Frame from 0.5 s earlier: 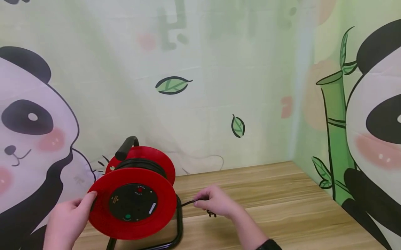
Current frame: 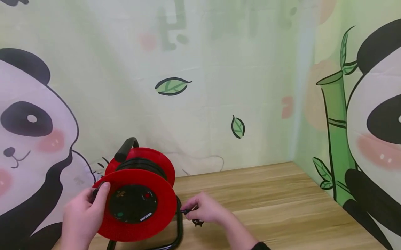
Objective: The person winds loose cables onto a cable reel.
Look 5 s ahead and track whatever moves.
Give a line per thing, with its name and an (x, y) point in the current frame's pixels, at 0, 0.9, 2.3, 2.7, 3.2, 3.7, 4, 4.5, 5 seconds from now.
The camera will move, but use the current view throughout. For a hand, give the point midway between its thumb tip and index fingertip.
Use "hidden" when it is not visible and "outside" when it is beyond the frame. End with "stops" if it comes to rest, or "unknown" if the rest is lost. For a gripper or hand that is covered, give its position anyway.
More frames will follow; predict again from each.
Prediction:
black power cable with plug: (190, 212) (180, 230) (144, 166) (144, 166) (143, 166) (143, 166) (143, 166) (142, 167) (139, 166)
left hand: (113, 184) (129, 178) (166, 191) (170, 200) (171, 210) (168, 222) (159, 230) (151, 234) (135, 234)
right hand: (183, 207) (176, 218) (209, 179) (225, 178) (241, 179) (254, 180) (257, 182) (260, 184) (260, 184)

